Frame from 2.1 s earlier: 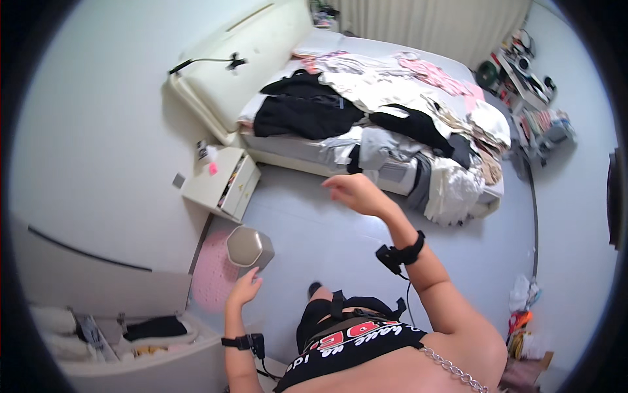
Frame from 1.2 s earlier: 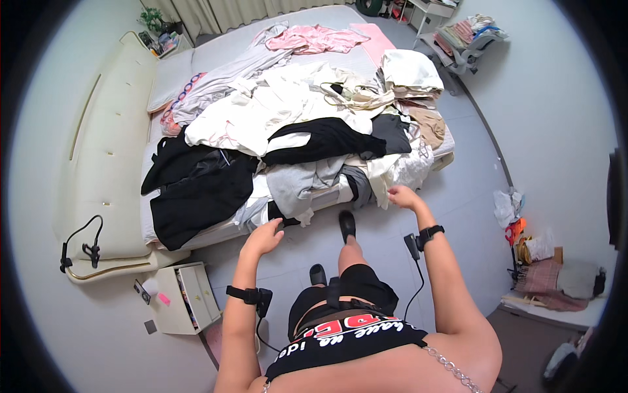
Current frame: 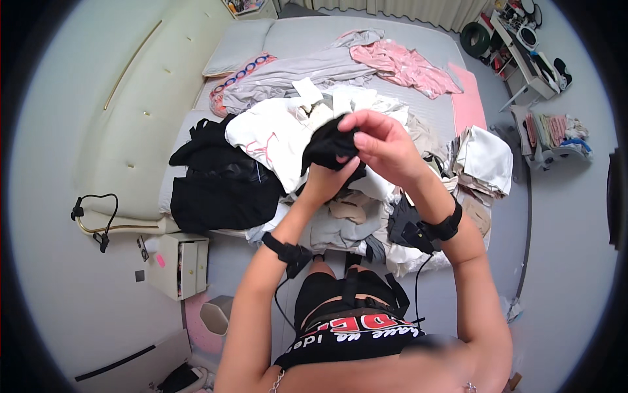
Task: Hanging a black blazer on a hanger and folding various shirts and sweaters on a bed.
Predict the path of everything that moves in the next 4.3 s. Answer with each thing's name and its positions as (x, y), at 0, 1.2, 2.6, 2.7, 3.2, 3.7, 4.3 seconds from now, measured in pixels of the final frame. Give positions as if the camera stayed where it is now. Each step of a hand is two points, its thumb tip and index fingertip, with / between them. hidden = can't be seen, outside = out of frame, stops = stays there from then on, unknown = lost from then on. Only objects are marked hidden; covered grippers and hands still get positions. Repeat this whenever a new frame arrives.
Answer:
black long-sleeve top: (331, 147) (321, 172) (352, 197) (346, 196) (341, 192) (340, 201) (345, 214)
left hand: (358, 163)/(352, 141) (274, 167)/(283, 175) (331, 187)/(322, 177) (332, 181)/(323, 172) (331, 179)/(330, 188) (334, 183)/(333, 190) (342, 215)/(332, 217)
right hand: (361, 139)/(342, 126) (432, 94)/(427, 65) (398, 205)/(400, 202) (377, 190)/(377, 188) (359, 180)/(357, 175) (361, 196)/(353, 193) (364, 212)/(357, 210)

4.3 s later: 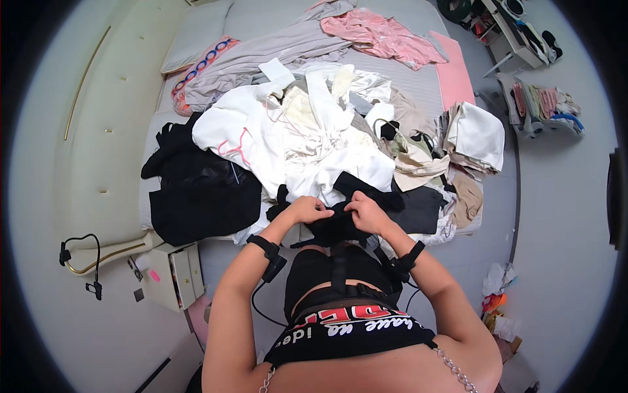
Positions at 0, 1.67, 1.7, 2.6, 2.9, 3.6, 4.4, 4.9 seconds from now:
black long-sleeve top: (337, 224) (225, 208) (223, 208) (234, 208) (225, 197) (225, 197) (244, 223) (241, 245)
light blue wire hanger: (234, 173) (234, 173) (234, 173) (234, 173) (234, 173) (234, 173) (236, 207) (286, 179)
left hand: (332, 216)/(321, 217) (210, 188)/(211, 174) (207, 185)/(207, 171) (236, 234)/(233, 229) (241, 198)/(240, 184) (275, 242)/(276, 231) (241, 243)/(237, 243) (201, 210)/(208, 198)
right hand: (355, 212)/(348, 211) (259, 197)/(250, 196) (259, 193)/(250, 193) (247, 192)/(246, 192) (255, 184)/(257, 178) (262, 194)/(273, 185) (240, 192)/(237, 198) (298, 220)/(296, 205)

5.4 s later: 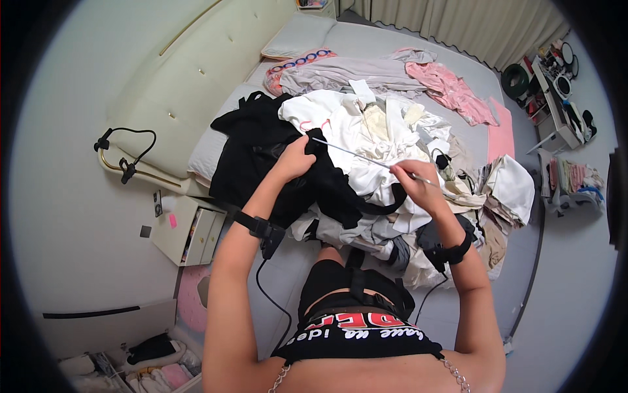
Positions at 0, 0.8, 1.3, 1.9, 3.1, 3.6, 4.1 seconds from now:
black long-sleeve top: (332, 187) (338, 161) (377, 171) (375, 176) (380, 169) (378, 152) (330, 151)
light blue wire hanger: (368, 159) (390, 155) (437, 165) (443, 169) (425, 151) (417, 136) (376, 90)
left hand: (310, 157)/(309, 145) (374, 186)/(378, 169) (347, 120)/(362, 119) (353, 123)/(356, 133) (367, 111)/(363, 108) (377, 117)/(370, 116) (313, 88)/(320, 85)
right hand: (394, 171)/(395, 170) (378, 163)/(372, 162) (438, 157)/(434, 166) (444, 156)/(446, 163) (423, 135)/(424, 142) (408, 116)/(413, 123) (379, 165)/(385, 153)

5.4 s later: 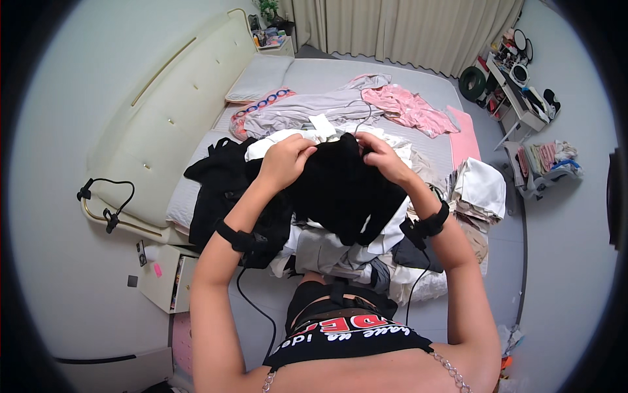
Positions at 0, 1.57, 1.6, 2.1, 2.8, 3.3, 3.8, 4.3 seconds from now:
black long-sleeve top: (343, 187) (327, 183) (326, 183) (316, 192) (342, 183) (284, 167) (257, 180) (212, 211)
light blue wire hanger: (353, 140) (346, 117) (345, 117) (351, 116) (321, 116) (231, 116) (190, 141) (186, 166)
left hand: (313, 153)/(311, 147) (273, 166)/(284, 170) (274, 167)/(285, 171) (268, 187)/(263, 188) (296, 144)/(296, 126) (223, 135)/(225, 130) (181, 163)/(184, 158) (172, 196)/(171, 184)
right hand: (363, 157)/(349, 141) (337, 103)/(345, 111) (337, 102)/(344, 110) (341, 108)/(348, 114) (324, 105)/(327, 109) (378, 129)/(377, 126) (353, 101)/(349, 98) (241, 159)/(241, 151)

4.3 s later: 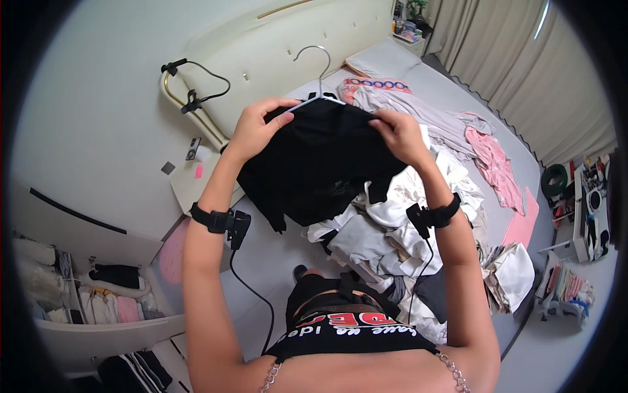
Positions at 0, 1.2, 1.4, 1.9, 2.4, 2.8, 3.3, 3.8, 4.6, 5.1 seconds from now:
black long-sleeve top: (319, 152) (230, 190) (238, 179) (254, 150) (292, 143) (323, 182) (326, 187) (328, 174) (346, 166) (366, 168)
light blue wire hanger: (319, 98) (220, 183) (223, 175) (245, 155) (296, 136) (343, 179) (341, 184) (350, 177) (368, 153) (383, 154)
black blazer: (319, 204) (319, 204) (302, 136) (317, 152) (302, 85) (321, 100) (326, 110) (335, 96) (322, 65) (330, 88)
left hand: (290, 116)/(293, 105) (207, 184)/(206, 183) (209, 176)/(208, 174) (235, 153)/(234, 151) (287, 130)/(288, 131) (343, 170)/(351, 140) (334, 169)/(327, 169) (336, 149)/(330, 148) (349, 120)/(351, 122) (337, 152)/(352, 149)
right hand: (372, 124)/(374, 118) (314, 181)/(317, 179) (342, 191)/(355, 194) (360, 213)/(360, 214) (346, 158)/(344, 151) (371, 157)/(365, 146) (397, 178)/(400, 169) (355, 184)/(359, 185) (369, 163)/(371, 167) (383, 160)/(383, 158)

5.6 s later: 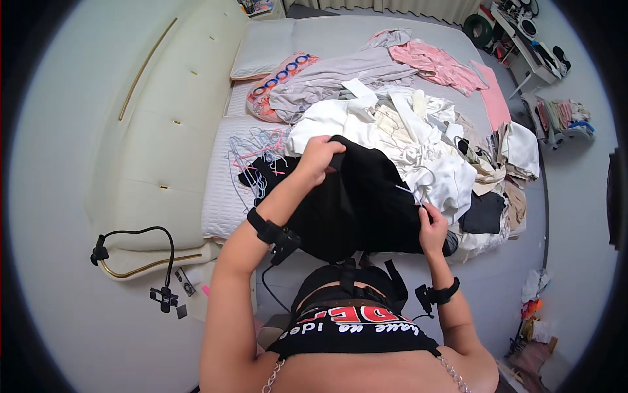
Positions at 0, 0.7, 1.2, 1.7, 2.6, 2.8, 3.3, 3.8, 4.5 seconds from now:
black long-sleeve top: (388, 211) (404, 246) (402, 213) (392, 225) (326, 273) (325, 274) (353, 205) (388, 101) (444, 235)
light blue wire hanger: (412, 195) (414, 220) (413, 220) (385, 210) (316, 252) (314, 256) (321, 157) outside hidden
black blazer: (329, 206) (351, 197) (354, 218) (345, 215) (322, 222) (308, 222) (307, 185) (423, 123) (478, 235)
left hand: (343, 148)/(345, 147) (399, 239)/(394, 233) (344, 204)/(345, 210) (320, 223)/(316, 206) (291, 248)/(290, 237) (284, 251)/(283, 239) (278, 168)/(276, 159) (305, 10)/outside unknown
right hand: (422, 210)/(421, 205) (419, 220)/(415, 223) (411, 223)/(413, 231) (388, 214)/(391, 217) (355, 244)/(353, 208) (339, 235)/(337, 212) (408, 130)/(406, 125) (562, 103)/(568, 99) unknown

